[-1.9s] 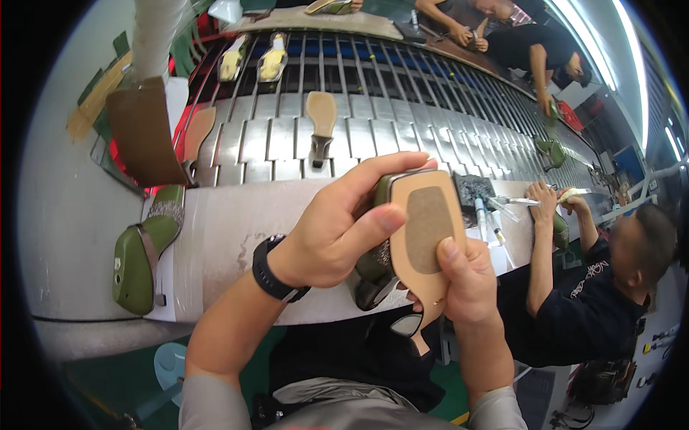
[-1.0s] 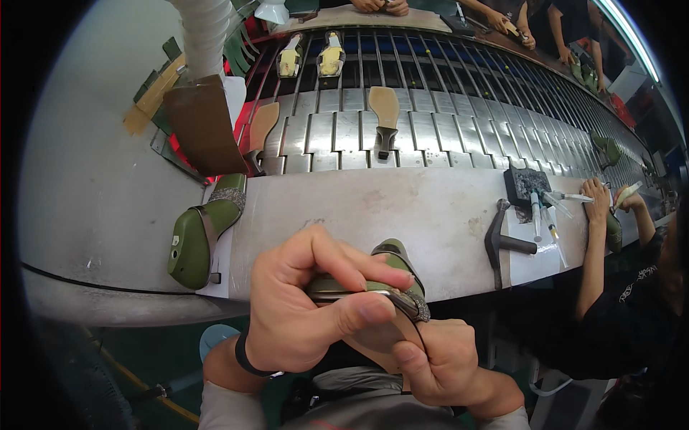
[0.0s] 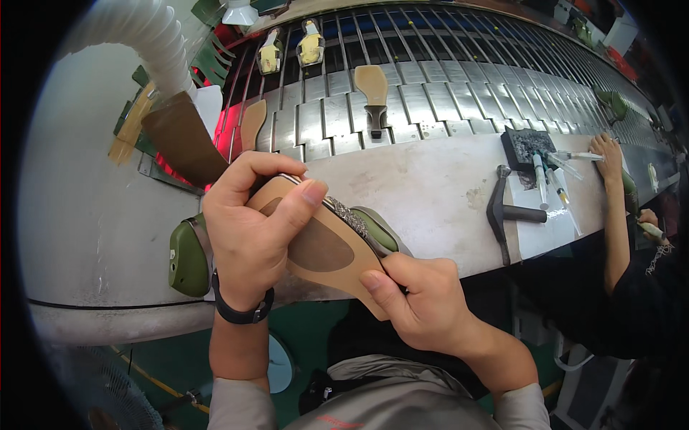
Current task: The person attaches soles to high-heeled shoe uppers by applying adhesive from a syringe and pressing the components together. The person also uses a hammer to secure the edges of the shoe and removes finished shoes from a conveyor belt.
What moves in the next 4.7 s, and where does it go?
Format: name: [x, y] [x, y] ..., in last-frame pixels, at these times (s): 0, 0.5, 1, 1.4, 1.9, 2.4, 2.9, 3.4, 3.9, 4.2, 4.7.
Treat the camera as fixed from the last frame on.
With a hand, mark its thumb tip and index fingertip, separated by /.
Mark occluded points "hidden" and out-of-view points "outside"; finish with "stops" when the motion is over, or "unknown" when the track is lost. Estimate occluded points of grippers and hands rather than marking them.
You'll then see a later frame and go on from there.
green lasted shoe upper with metallic straps: [353, 226] [413, 191] [383, 245] [358, 232] [357, 250] [337, 248] [353, 254] [370, 264] [366, 260] [363, 263] [365, 266]
tan sole with metallic heel: [328, 249] [413, 271] [371, 267] [389, 278] [374, 270] [349, 259] [377, 260] [394, 264] [389, 253] [386, 255] [384, 259]
left hand: [318, 181]/[298, 171] [422, 168]/[419, 146] [305, 188]/[330, 190] [343, 166]/[371, 187] [332, 166]/[380, 195] [317, 171]/[374, 202] [368, 176]/[384, 181] [385, 167]/[392, 170] [379, 170]/[387, 171] [377, 170]/[383, 172] [376, 173]/[382, 174]
right hand: [363, 272]/[386, 286] [411, 213]/[429, 159] [435, 287]/[429, 267] [379, 238]/[374, 196] [382, 263]/[376, 239] [360, 246]/[357, 229] [370, 216]/[376, 186] [364, 220]/[376, 205] [378, 245]/[405, 251] [371, 246]/[399, 251] [374, 280]/[403, 261]

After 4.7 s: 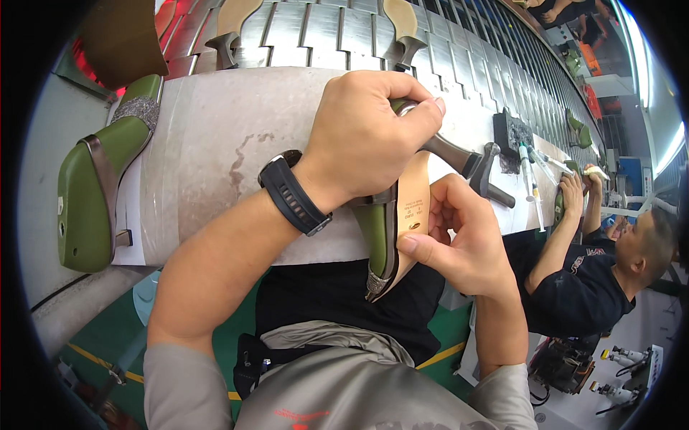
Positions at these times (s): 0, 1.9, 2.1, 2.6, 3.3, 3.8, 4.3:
green lasted shoe upper with metallic straps: [379, 215] [385, 190] [378, 189] [398, 182] [404, 184] [413, 181] [420, 186]
tan sole with metallic heel: [413, 210] [381, 229] [383, 223] [404, 208] [428, 189] [428, 188] [433, 197]
black cobbler's hammer: [488, 181] [488, 181] [488, 181] [488, 181] [467, 221] [504, 223] [513, 174]
left hand: [434, 106]/[426, 109] [352, 237]/[346, 238] [352, 233]/[350, 214] [381, 216]/[393, 148] [408, 210]/[440, 124] [399, 213]/[445, 130] [403, 228]/[444, 137]
right hand: [399, 234]/[425, 215] [387, 232]/[412, 227] [384, 224]/[403, 189] [407, 213]/[413, 151] [476, 204]/[478, 180] [474, 211]/[484, 179] [497, 163]/[491, 147]

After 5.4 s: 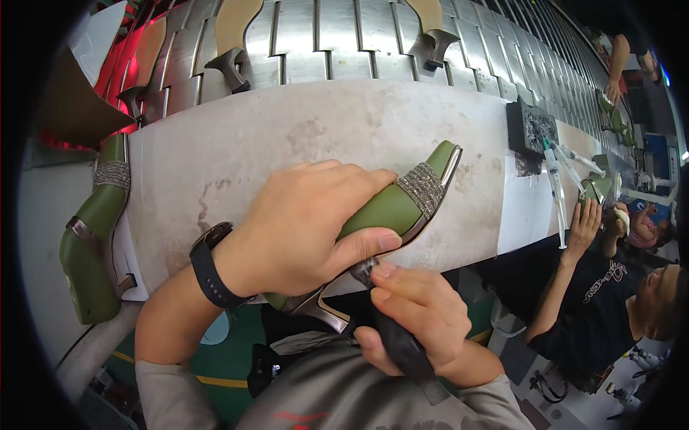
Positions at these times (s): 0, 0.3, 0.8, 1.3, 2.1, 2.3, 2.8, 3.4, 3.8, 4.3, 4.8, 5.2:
green lasted shoe upper with metallic straps: [379, 215] [379, 213] [389, 215] [375, 204] [297, 389] [281, 392] [248, 298] [246, 253] [246, 249] [247, 245] stops
tan sole with metallic heel: [371, 261] [371, 259] [397, 238] [394, 220] [352, 262] [339, 275] [302, 309] [290, 248] [290, 242] stops
black cobbler's hammer: [398, 335] [387, 340] [498, 268] [520, 216] outside outside [411, 403] [418, 354] [376, 342] [382, 400] [395, 407] [396, 369]
left hand: [385, 239]/[387, 175] [383, 231]/[385, 174] [397, 248]/[407, 157] [388, 239]/[396, 141] [452, 394]/[539, 374] [413, 400]/[512, 403] [344, 357]/[287, 368] [330, 313]/[284, 319] [304, 319]/[294, 321] [305, 319]/[298, 320] [317, 311]/[289, 313] [308, 326]/[297, 329]
right hand: [359, 312]/[381, 283] [341, 330]/[355, 293] [460, 259]/[470, 223] [483, 193]/[476, 165] outside outside [369, 417]/[367, 391] [394, 378]/[390, 326] [384, 354]/[363, 315] [328, 396]/[323, 370] [342, 417]/[344, 384] [341, 382]/[345, 337]

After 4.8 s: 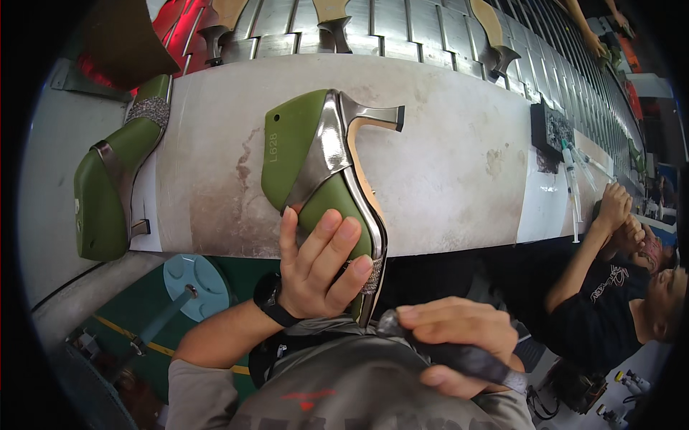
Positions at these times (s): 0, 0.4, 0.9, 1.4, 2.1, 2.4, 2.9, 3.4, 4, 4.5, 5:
green lasted shoe upper with metallic straps: [321, 188] [323, 192] [322, 191] [320, 193] [330, 204] [322, 196] [268, 176] [293, 243] [376, 9] outside outside
tan sole with metallic heel: [366, 188] [367, 192] [370, 188] [371, 201] [384, 215] [375, 215] [304, 221] [292, 312] [366, 47] [380, 20] [380, 20]
black cobbler's hammer: [454, 355] [469, 313] [479, 231] [453, 170] [454, 151] [459, 148] [441, 167] [439, 186] stops
tan sole with metallic heel: [333, 18] [333, 18] [333, 18] [333, 18] [333, 18] [333, 18] [333, 18] [333, 18] [333, 18] [333, 18] [368, 32]
left hand: [371, 268]/[366, 254] [367, 279]/[374, 271] [374, 286]/[379, 274] [372, 284]/[379, 273] [382, 299]/[389, 281] [378, 292]/[381, 274] [312, 310]/[219, 225] [121, 214]/[193, 144] [296, 210]/[284, 174] [252, 45]/[229, 21] [342, 55]/[337, 14]
right hand: [407, 367]/[415, 326] [425, 315]/[429, 270] [434, 229]/[425, 193] [409, 159]/[403, 128] [412, 113]/[402, 107] [398, 126]/[389, 122] [451, 169]/[449, 142] [413, 258]/[340, 220] [393, 27]/[396, 12] [393, 46]/[429, 15] [361, 55]/[343, 58]

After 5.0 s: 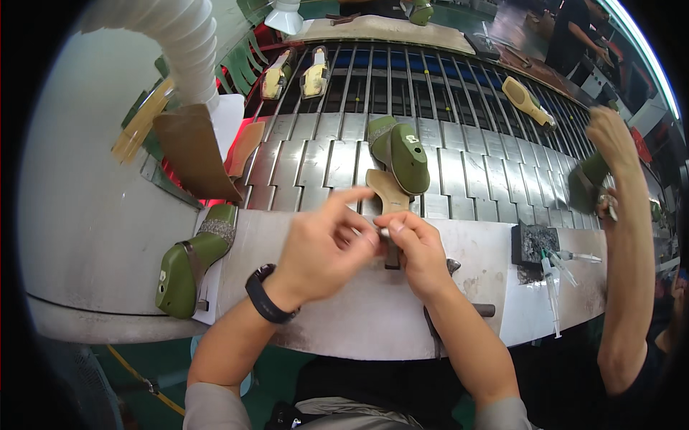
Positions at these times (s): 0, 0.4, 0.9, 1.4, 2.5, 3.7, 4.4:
tan sole with metallic heel: [390, 204] [377, 210] [368, 209] [432, 269] [414, 248] [467, 390] [374, 414]
green lasted shoe upper with metallic straps: [314, 75] [316, 72] [305, 89] [302, 268] [356, 355] [360, 364] outside
left hand: [372, 224]/[369, 189] [330, 87]/[296, 74] [303, 108]/[276, 88] [284, 304]/[256, 259] [344, 388]/[364, 377] [326, 247]/[403, 219] outside/[417, 339]
right hand: [386, 220]/[375, 219] [365, 252]/[367, 249] [354, 246]/[354, 244] [397, 323]/[413, 302] [397, 309]/[410, 301] [474, 390]/[443, 371] [376, 423]/[356, 401]

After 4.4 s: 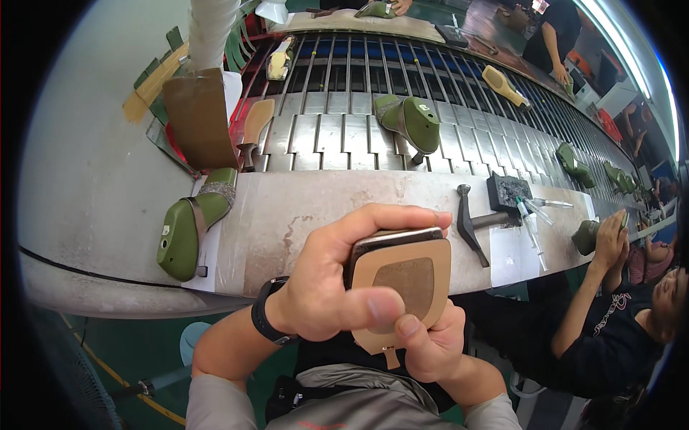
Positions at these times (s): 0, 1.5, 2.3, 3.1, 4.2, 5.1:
tan sole with metallic heel: [401, 296] [441, 248] [379, 317] [277, 309] [364, 271] [363, 269]
green lasted shoe upper with metallic straps: [388, 239] [392, 244] [352, 271] [311, 274] [372, 162] [344, 257]
left hand: [397, 299]/[425, 209] [412, 161]/[448, 151] [331, 292]/[375, 250] [266, 258]/[248, 241] [400, 140]/[396, 142] [341, 170]/[382, 207]
right hand: [400, 317]/[375, 307] [457, 230]/[419, 234] [393, 327]/[392, 334] [302, 325]/[321, 330] [368, 231]/[395, 198] [385, 256]/[374, 221]

